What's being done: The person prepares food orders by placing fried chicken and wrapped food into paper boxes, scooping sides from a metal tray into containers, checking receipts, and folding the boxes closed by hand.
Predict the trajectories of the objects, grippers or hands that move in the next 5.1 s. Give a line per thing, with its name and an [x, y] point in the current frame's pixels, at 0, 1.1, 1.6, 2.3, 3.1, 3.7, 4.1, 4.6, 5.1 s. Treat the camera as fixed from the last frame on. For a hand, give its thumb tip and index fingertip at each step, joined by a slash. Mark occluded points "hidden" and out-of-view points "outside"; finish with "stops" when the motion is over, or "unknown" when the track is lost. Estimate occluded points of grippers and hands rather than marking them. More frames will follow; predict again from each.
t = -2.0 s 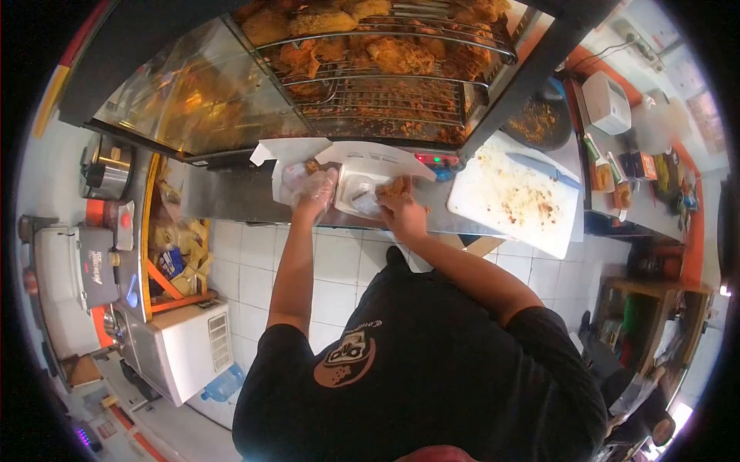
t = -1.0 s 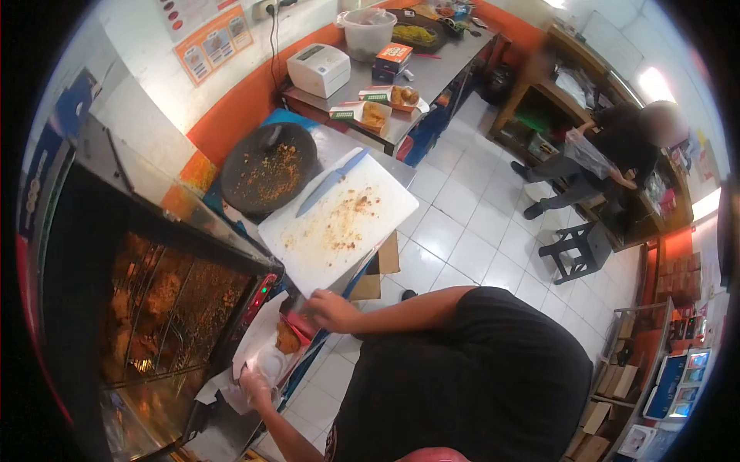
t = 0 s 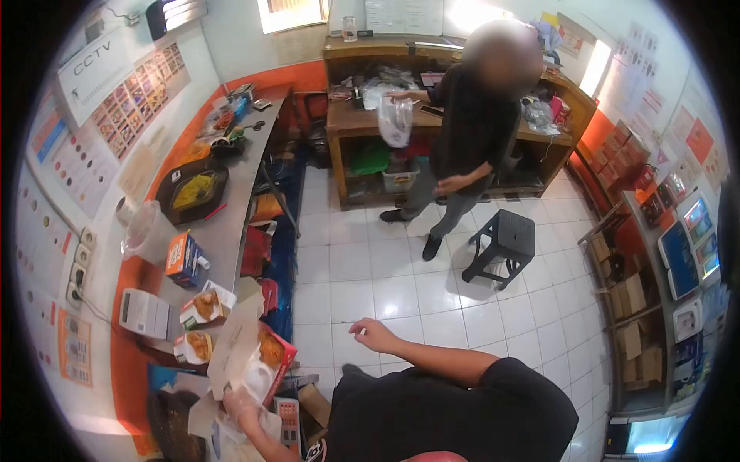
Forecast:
red paper meal box with chicken and pink-printed wrapped rice: [231, 433] [222, 226] [227, 230] [222, 221] stops
red paper meal box with chicken and white wrapped rice: [259, 360] [247, 188] [241, 189] [235, 184] stops
white printed order receipt: hidden hidden hidden hidden [213, 260] [207, 196] [205, 196] [215, 221] [215, 220]
left hand: [240, 390]/[236, 387] [234, 198]/[233, 206] [232, 200]/[234, 206] [227, 244]/[228, 247] [212, 262]/[211, 268] [214, 227]/[215, 229] [218, 231]/[220, 232] [219, 242]/[220, 244] [215, 241]/[218, 244]
right hand: [356, 336]/[351, 331] [328, 164]/[328, 166] [256, 165]/[252, 166] [212, 256]/[200, 255] [212, 258]/[205, 260] [210, 192]/[203, 194] [211, 192]/[201, 194] [223, 212]/[213, 220] [224, 216]/[211, 220]

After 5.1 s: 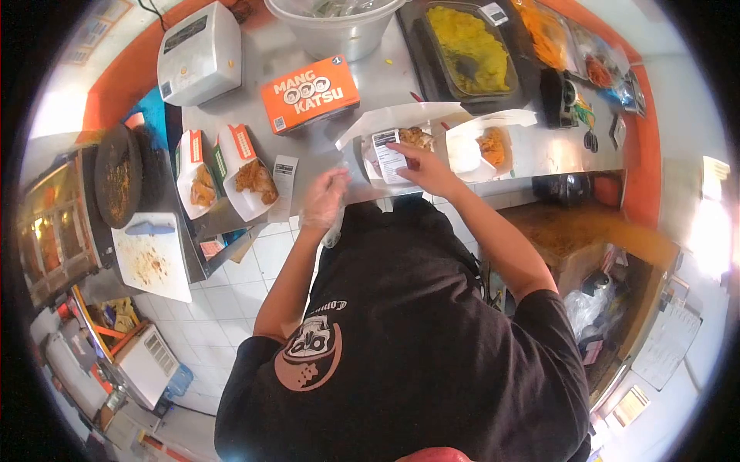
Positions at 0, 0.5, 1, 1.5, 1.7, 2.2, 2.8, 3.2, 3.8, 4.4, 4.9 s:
small clear bag of green vegetables: hidden hidden hidden hidden [313, 21] outside [406, 133] stops
small packet of orange sauce: hidden hidden hidden hidden hidden hidden hidden hidden [559, 21] [604, 42] [452, 162]
left hand: [343, 177]/[346, 173] [337, 175]/[340, 169] outside [332, 11]/[329, 9] [334, 3]/outside outside [377, 142]/[365, 133] [407, 122]/[391, 114] [518, 199]/[495, 199] [497, 163]/[478, 156] [394, 172]/[378, 175]
right hand: [401, 174]/[389, 145] [403, 174]/[385, 163] [418, 172]/[416, 157] [497, 222]/[500, 212] [512, 219]/[516, 209] [527, 185]/[529, 174] [552, 158]/[550, 148] [589, 61]/[586, 54] [563, 23]/[563, 26] [610, 49]/[603, 44] [473, 165]/[461, 156]

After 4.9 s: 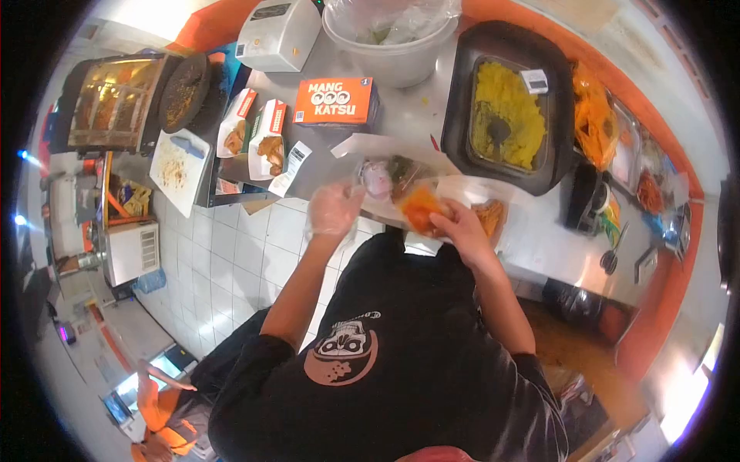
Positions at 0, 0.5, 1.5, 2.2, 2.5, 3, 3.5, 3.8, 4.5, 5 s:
white printed order receipt: hidden hidden hidden [443, 216] [410, 229] [415, 217] [415, 217] [415, 217] [423, 202] [424, 202]
small packet of orange sauce: [421, 209] [404, 197] [411, 196] [401, 186] stops
red pen: [435, 143] [435, 143] [435, 143] [435, 143] [435, 143] [435, 143] [444, 183] [446, 229] [430, 237] [444, 231]
left hand: [363, 194]/[351, 191] [356, 180]/[348, 180] [410, 206]/[407, 212] [391, 212]/[392, 207] [395, 206]/[395, 203] [383, 226]/[391, 214] [402, 220]/[407, 204] [405, 220]/[407, 205] [411, 228]/[412, 197] [411, 231]/[411, 197]
right hand: [434, 219]/[433, 208] [459, 241]/[467, 238] [397, 239]/[406, 225] [448, 224]/[457, 220] [424, 222]/[429, 210] [445, 217]/[448, 200] [446, 205]/[445, 199] [437, 245]/[434, 239] [424, 231]/[423, 223] [427, 224]/[428, 222]

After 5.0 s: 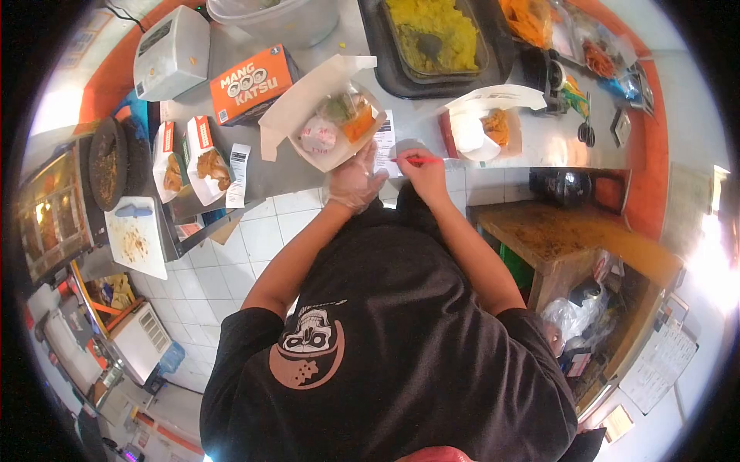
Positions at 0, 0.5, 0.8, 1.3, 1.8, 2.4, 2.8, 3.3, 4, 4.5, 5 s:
red paper meal box with chicken and pink-printed wrapped rice: [334, 125] [334, 123] [332, 128] [337, 127] [340, 129] [337, 130] [334, 128] [336, 130] [351, 119] [348, 119] [344, 122]
red pen: [419, 161] [389, 139] [409, 135] stops
left hand: [386, 176]/[370, 142] [334, 174]/[323, 151] [273, 144]/[267, 141] [302, 148]/[298, 156] [307, 153]/[297, 146] [315, 170]/[290, 123] [316, 163]/[307, 123] [317, 171]/[314, 133] [362, 153]/[351, 102] [357, 154]/[352, 104] [358, 153]/[349, 108]
right hand: [399, 161]/[399, 159] [389, 130]/[400, 123] [362, 80]/[361, 68] [365, 114]/[380, 109] [368, 126]/[371, 105] [372, 149]/[358, 104] [370, 141]/[360, 106] [372, 142]/[363, 115] [387, 137]/[378, 125] [559, 96]/[560, 98] [556, 120]/[555, 118]

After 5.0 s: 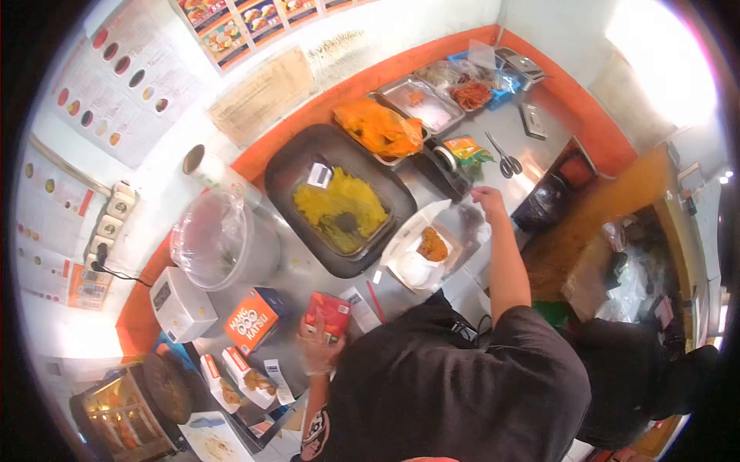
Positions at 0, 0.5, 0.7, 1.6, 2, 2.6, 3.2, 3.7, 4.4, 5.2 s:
red paper meal box with chicken and pink-printed wrapped rice: [326, 318] [316, 309] [314, 308] [311, 311] [313, 324] [313, 324] [315, 321] [316, 325] [320, 320] [340, 328]
white printed order receipt: [360, 308] [360, 308] [360, 308] [359, 305] [359, 303] [352, 306] [312, 339] [311, 337] [316, 333] [329, 344]
left hand: [344, 337]/[319, 312] [333, 325]/[294, 309] [327, 323]/[284, 311] [331, 326]/[294, 313] [360, 308]/[343, 298] [352, 306]/[334, 294] [309, 346]/[293, 327] [307, 352]/[310, 342] [305, 350]/[307, 338] [316, 364]/[305, 345]
right hand: [471, 192]/[470, 191] [410, 262]/[406, 262] [332, 324]/[329, 315] [306, 321]/[309, 295] [486, 180]/[488, 176] [475, 182]/[476, 180] [469, 184]/[468, 185] [308, 325]/[304, 319] [306, 315]/[301, 292] [346, 332]/[355, 296]

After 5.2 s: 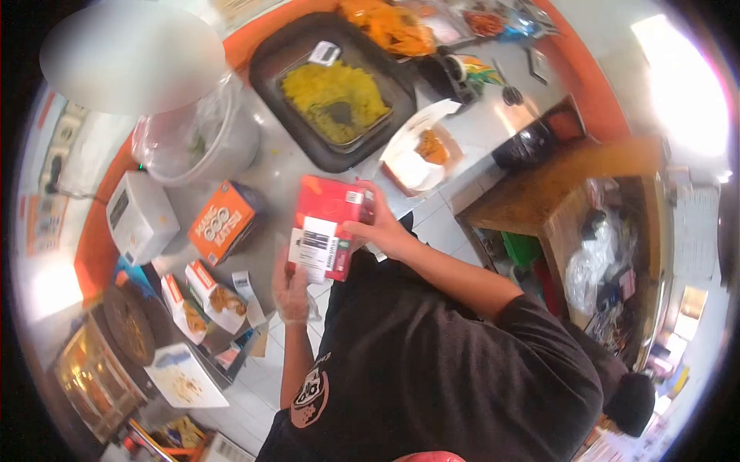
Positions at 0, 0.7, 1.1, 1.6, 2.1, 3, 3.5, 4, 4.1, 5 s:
red paper meal box with chicken and pink-printed wrapped rice: [327, 228] [563, 250] [568, 247] stops
red paper meal box with chicken and white wrapped rice: [422, 155] [420, 151] [418, 154] [414, 150] [420, 154] [405, 155] [397, 152] [414, 146] stops
white printed order receipt: [314, 246] [565, 241] [576, 240] stops
white printed order receipt: hidden hidden hidden [438, 177] [482, 137] [462, 146] [452, 141] [451, 156] stops
left hand: [301, 270]/[288, 246] [423, 201]/[423, 180] [425, 190]/[416, 187] [430, 197]/[420, 182] [436, 193]/[427, 173] [434, 186]/[429, 187] [429, 180]/[425, 179] [423, 176]/[428, 149] [388, 149]/[392, 115] [222, 137]/[220, 133]
right hand: [345, 226]/[355, 185] [574, 257]/[574, 268] [578, 256]/[571, 267] [448, 185]/[438, 180] [484, 134]/[474, 134] [461, 150]/[467, 130] [460, 156]/[463, 132] [473, 148]/[471, 137] [477, 143]/[474, 132] [527, 222]/[530, 215]

